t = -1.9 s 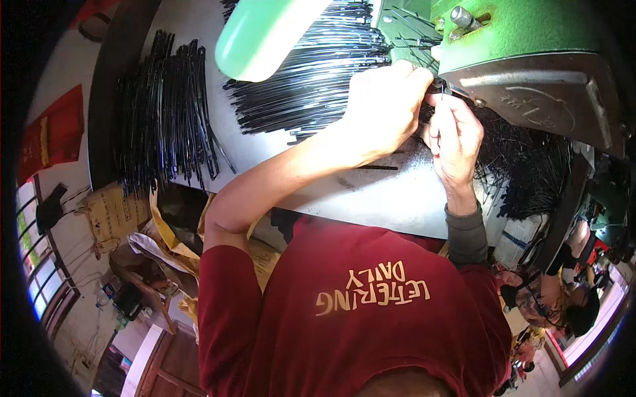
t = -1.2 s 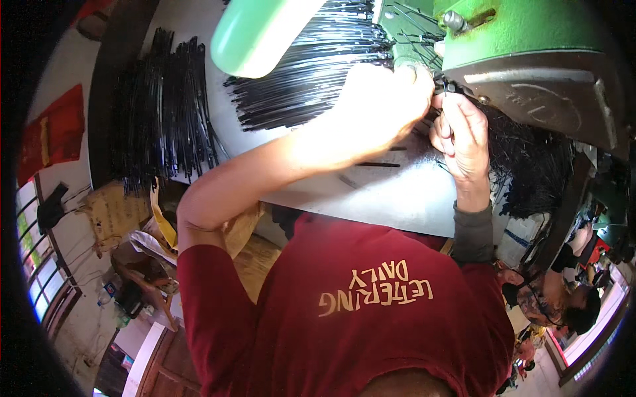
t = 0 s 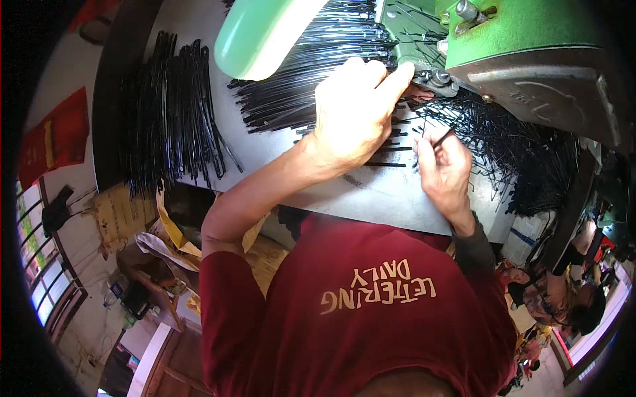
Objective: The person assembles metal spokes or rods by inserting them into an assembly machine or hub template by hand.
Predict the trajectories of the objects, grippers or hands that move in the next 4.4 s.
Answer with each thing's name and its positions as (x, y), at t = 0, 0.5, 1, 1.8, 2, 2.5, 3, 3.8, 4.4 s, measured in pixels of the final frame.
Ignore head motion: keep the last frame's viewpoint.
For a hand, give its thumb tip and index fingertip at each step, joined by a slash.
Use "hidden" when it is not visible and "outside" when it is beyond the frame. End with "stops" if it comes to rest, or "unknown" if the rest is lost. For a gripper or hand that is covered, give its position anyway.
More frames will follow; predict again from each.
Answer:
short black metal strut: (435, 145) (441, 119) (443, 120) (456, 113) (430, 118) (418, 113) (429, 117) hidden hidden
long black umbrella rib: hidden hidden hidden hidden (404, 103) (390, 105) (373, 121) (427, 65) (424, 68)
left hand: (388, 87)/(410, 68) (397, 86)/(413, 72) (399, 88)/(417, 72) (416, 106)/(424, 68) (392, 126)/(391, 113) (369, 115)/(374, 131) (325, 83)/(346, 103) (410, 54)/(421, 58) (409, 57)/(416, 68)
right hand: (418, 144)/(420, 141) (428, 112)/(426, 104) (429, 112)/(427, 104) (441, 111)/(434, 108) (444, 106)/(423, 107) (429, 98)/(410, 98) (457, 108)/(428, 93) (495, 102)/(478, 88) (489, 101)/(474, 95)

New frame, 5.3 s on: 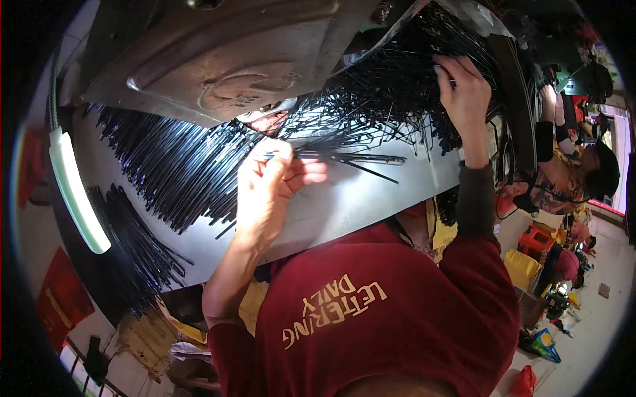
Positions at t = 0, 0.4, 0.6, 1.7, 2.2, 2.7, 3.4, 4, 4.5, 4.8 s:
long black umbrella rib: (336, 156) (294, 197) (281, 194) (270, 196) (268, 193) (272, 187) (285, 165) (230, 181) hidden hidden
thin black metal rod: hidden hidden hidden (330, 169) (330, 160) (308, 177) (306, 185) hidden hidden hidden
short black metal strut: hidden hidden hidden hidden hidden hidden hidden hidden (273, 204) (286, 196)
left hand: (284, 151)/(294, 150) (271, 166)/(275, 167) (275, 152)/(276, 156) (271, 124)/(269, 107) (270, 117)/(268, 96) (276, 118)/(268, 101) (276, 99)/(262, 110) (218, 129)/(215, 120) (245, 221)/(241, 218) (278, 207)/(279, 196)
right hand: (441, 67)/(439, 60) (424, 88)/(423, 82) (306, 144)/(302, 140) (289, 111)/(284, 115) (294, 97)/(289, 107) (291, 137)/(293, 157) (286, 127)/(287, 158) (293, 195)/(289, 190) (355, 161)/(351, 159) (318, 160)/(314, 155)

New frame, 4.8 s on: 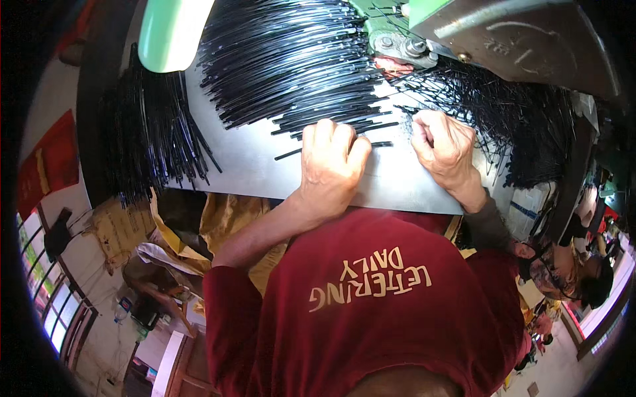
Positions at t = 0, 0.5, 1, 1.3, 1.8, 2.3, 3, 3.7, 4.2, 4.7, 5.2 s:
short black metal strut: (376, 145) (385, 50) (400, 56) (419, 51) (421, 53) (356, 140) (405, 151) (422, 97) (432, 93) (430, 90) (408, 89)
long black umbrella rib: hidden hidden hidden hidden hidden hidden (340, 19) (396, 54) (416, 51) (415, 52) (379, 75)
left hand: (355, 151)/(365, 141) (367, 65)/(378, 49) (374, 71)/(388, 57) (397, 61)/(410, 51) (414, 90)/(409, 71) (311, 48)/(314, 30) (309, 38)/(327, 19) (375, 71)/(391, 50) (391, 62)/(404, 52) (395, 66)/(399, 52) (369, 93)/(367, 84)
right hand: (416, 129)/(418, 122) (398, 84)/(398, 82) (409, 74)/(405, 74) (429, 63)/(421, 67) (428, 62)/(422, 71) (360, 125)/(354, 125) (387, 150)/(386, 145) (408, 97)/(407, 89) (421, 87)/(418, 79) (417, 85)/(415, 80) (422, 76)/(402, 81)

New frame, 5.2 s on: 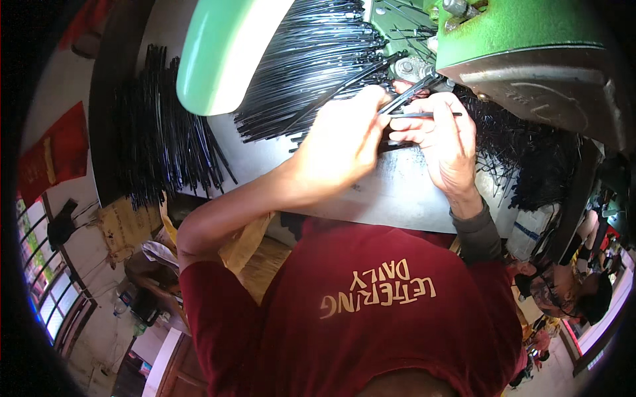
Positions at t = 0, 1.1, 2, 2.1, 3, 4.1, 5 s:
short black metal strut: (425, 115) (413, 106) hidden hidden hidden hidden hidden
long black umbrella rib: (399, 100) (372, 104) (417, 64) (420, 65) (431, 95) (400, 170) (382, 156)
left hand: (388, 118)/(387, 108) (337, 116)/(337, 129) (399, 53)/(412, 59) (405, 50)/(414, 61) (396, 62)/(401, 70) (418, 134)/(404, 137) (422, 101)/(427, 83)
right hand: (440, 103)/(421, 106) (442, 96)/(414, 92) (495, 111)/(480, 89) (496, 108)/(480, 87) (540, 161)/(539, 148) (439, 138)/(435, 120) (439, 95)/(430, 96)

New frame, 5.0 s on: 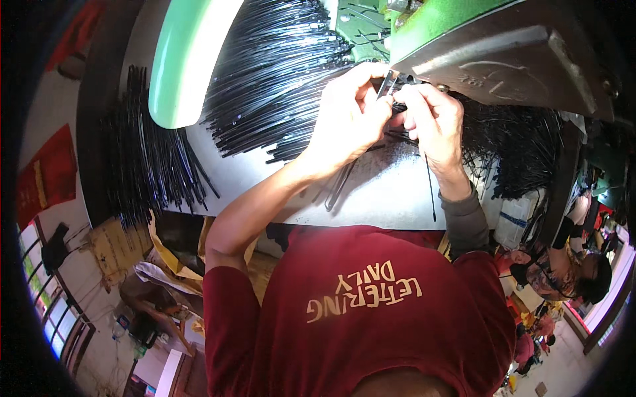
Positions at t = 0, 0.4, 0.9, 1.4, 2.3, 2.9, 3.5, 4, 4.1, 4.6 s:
long black umbrella rib: (353, 159) (352, 161) (350, 160) (361, 152) (375, 140) (364, 152) hidden hidden hidden hidden
thin black metal rod: (427, 167) (428, 164) (427, 158) (386, 163) (391, 164) (368, 181) hidden hidden hidden hidden
short black metal strut: hidden hidden hidden hidden hidden hidden hidden (348, 170) (349, 170) (350, 154)
left hand: (387, 101)/(391, 83) (391, 97)/(393, 76) (393, 94)/(398, 72) (394, 95)/(394, 80) (405, 81)/(390, 80) (407, 84)/(397, 83) (257, 149)/(254, 139) (333, 176)/(329, 170) (332, 176)/(328, 171) (338, 154)/(339, 145)
right hand: (404, 94)/(396, 96) (410, 91)/(398, 96) (415, 86)/(402, 94) (387, 125)/(374, 152) (400, 108)/(382, 140) (375, 139)/(360, 162) (445, 130)/(446, 124) (402, 162)/(407, 154) (403, 169)/(407, 160) (389, 163)/(388, 166)

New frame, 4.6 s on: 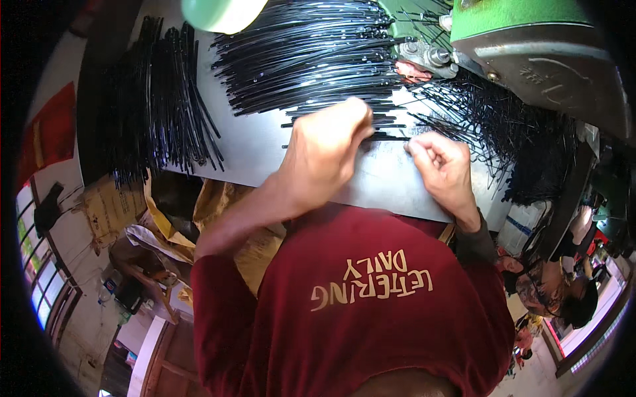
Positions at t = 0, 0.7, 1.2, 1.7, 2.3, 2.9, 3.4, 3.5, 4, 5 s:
short black metal strut: (376, 129) (415, 61) (440, 59) (440, 60) (441, 65) (393, 186) (435, 107) (435, 105) (440, 103) (450, 101)
long black umbrella rib: hidden hidden hidden hidden hidden hidden (419, 60) (419, 61) (424, 60) (438, 60)
thin hooked wire: (407, 145) (424, 79) (446, 71) (445, 71) (416, 133) (384, 191) (426, 85) (427, 83) (434, 76) (443, 79)
left hand: (363, 128)/(365, 118) (394, 80)/(405, 70) (418, 72)/(436, 59) (418, 70)/(429, 60) (416, 82)/(426, 70) (389, 67)/(412, 48) (395, 70)/(410, 51) (396, 70)/(410, 51) (399, 70)/(416, 50) (415, 70)/(426, 58)
right hand: (411, 147)/(409, 149) (420, 93)/(417, 83) (442, 84)/(434, 78) (441, 82)/(433, 75) (443, 71)/(425, 77) (406, 185)/(402, 180) (422, 99)/(423, 91) (421, 96)/(421, 88) (427, 95)/(425, 89) (438, 92)/(434, 85)

